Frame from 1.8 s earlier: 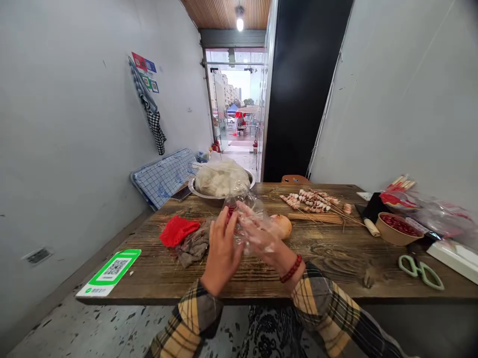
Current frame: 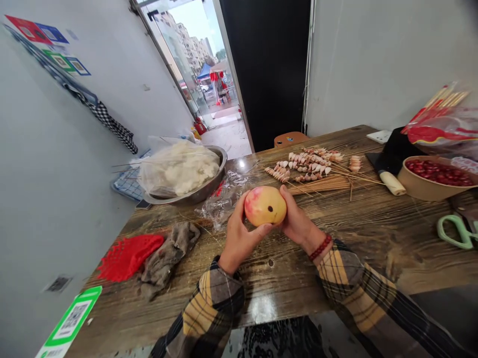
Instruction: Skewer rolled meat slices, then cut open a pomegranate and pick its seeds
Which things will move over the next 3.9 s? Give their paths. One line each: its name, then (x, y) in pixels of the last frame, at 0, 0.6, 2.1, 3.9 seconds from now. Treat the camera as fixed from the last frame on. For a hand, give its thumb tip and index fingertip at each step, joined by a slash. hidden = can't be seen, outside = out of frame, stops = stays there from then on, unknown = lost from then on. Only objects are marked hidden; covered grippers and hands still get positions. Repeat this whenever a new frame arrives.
pomegranate: (265, 207) (255, 213) (261, 216) (265, 222)
green-handled scissors: (459, 226) (459, 226) (459, 226) (456, 280)
left hand: (272, 224)/(252, 192) (250, 214)/(248, 195) (265, 221)/(254, 203) (245, 209)/(265, 210)
right hand: (279, 187)/(259, 197) (253, 231)/(248, 201) (261, 213)/(257, 198) (462, 318)/(442, 289)

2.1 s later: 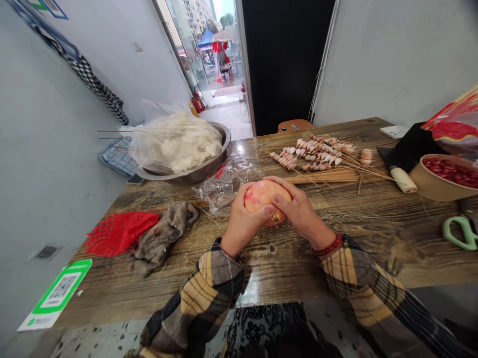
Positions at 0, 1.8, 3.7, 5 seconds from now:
pomegranate: (267, 202) (266, 213) (273, 219) (280, 223)
green-handled scissors: (463, 228) (452, 281) (352, 309) (340, 293)
left hand: (274, 207)/(261, 188) (251, 193)/(271, 197) (267, 205)/(277, 197) (272, 206)/(282, 199)
right hand: (271, 198)/(265, 183) (461, 314)/(442, 286) outside/(320, 293) (324, 334)/(318, 280)

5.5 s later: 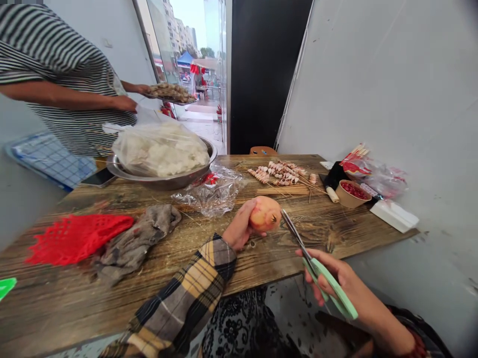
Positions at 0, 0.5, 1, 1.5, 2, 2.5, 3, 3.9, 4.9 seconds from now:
pomegranate: (264, 215) (266, 217) (265, 217) (268, 219) (266, 233) (259, 282) (250, 318) (248, 338) (245, 343)
green-handled scissors: (314, 265) (314, 273) (316, 273) (317, 272) (316, 298) outside outside outside outside
left hand: (258, 201)/(267, 202) (262, 204)/(266, 205) (265, 208)/(266, 203) (269, 211)/(267, 203) (273, 237)/(262, 212) (272, 310)/(250, 254) (263, 347)/(239, 283) outside/(235, 297) outside/(231, 300)
right hand: (310, 273)/(293, 252) (312, 284)/(295, 264) (322, 281)/(301, 271) (318, 275)/(299, 270) (312, 312)/(296, 284) outside/(312, 342) outside outside outside

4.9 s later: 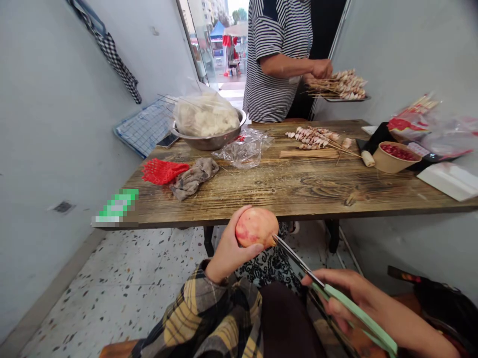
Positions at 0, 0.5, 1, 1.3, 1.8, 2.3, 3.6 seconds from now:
green-handled scissors: (327, 291) (324, 288) (325, 288) (328, 291) (321, 288) (311, 288) (302, 276)
left hand: (263, 246)/(249, 208) (263, 244)/(251, 208) (264, 247)/(254, 209) (265, 244)/(254, 207) (264, 242)/(252, 207) (262, 244)/(252, 210) (255, 238)/(243, 205)
right hand: (321, 302)/(302, 285) (322, 298)/(304, 284) (324, 298)/(304, 285) (327, 303)/(307, 288) (321, 298)/(303, 284) (310, 299)/(293, 281) (298, 287)/(282, 278)

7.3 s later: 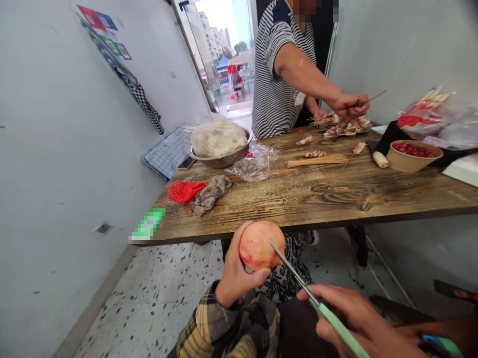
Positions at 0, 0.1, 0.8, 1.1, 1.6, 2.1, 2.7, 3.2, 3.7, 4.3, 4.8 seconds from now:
pomegranate: (262, 246) (263, 246) (261, 240) (256, 223) (260, 204) stops
green-handled scissors: hidden hidden (316, 300) (303, 268) (286, 241) (280, 236) (285, 240) (280, 238) (281, 237) (288, 241) (285, 239)
left hand: (271, 269)/(250, 224) (271, 268)/(251, 224) (269, 263)/(248, 220) (263, 242)/(248, 205) (266, 214)/(253, 190) (263, 213)/(253, 192) (265, 217)/(252, 192) (263, 216)/(249, 191) (265, 219)/(250, 192) stops

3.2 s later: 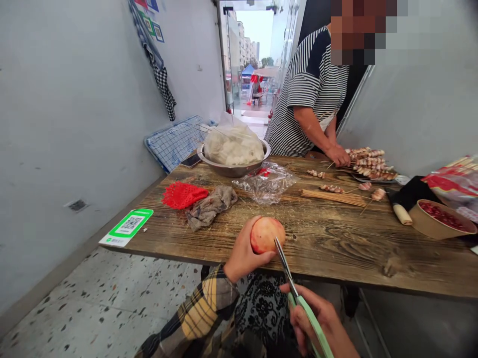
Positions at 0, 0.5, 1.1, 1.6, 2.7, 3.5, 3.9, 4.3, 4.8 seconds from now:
pomegranate: (267, 237) (269, 238) (269, 239) (269, 239) (270, 238) (267, 233) (263, 231) (269, 229) (284, 234)
green-handled scissors: (297, 298) (300, 301) (306, 305) (303, 302) (302, 298) (341, 281) (338, 237) (343, 237) (343, 237)
left hand: (272, 253)/(261, 217) (274, 258)/(263, 220) (275, 258)/(266, 221) (276, 258)/(266, 221) (276, 257)/(266, 220) (272, 246)/(262, 215) (262, 234)/(256, 213) (260, 221)/(265, 214) (290, 245)/(276, 213)
right hand: (290, 301)/(278, 291) (297, 304)/(283, 303) (300, 313)/(289, 307) (298, 307)/(288, 310) (293, 303)/(286, 301) (331, 287)/(324, 266) (342, 247)/(338, 237) (273, 240)/(273, 210) (282, 245)/(285, 220)

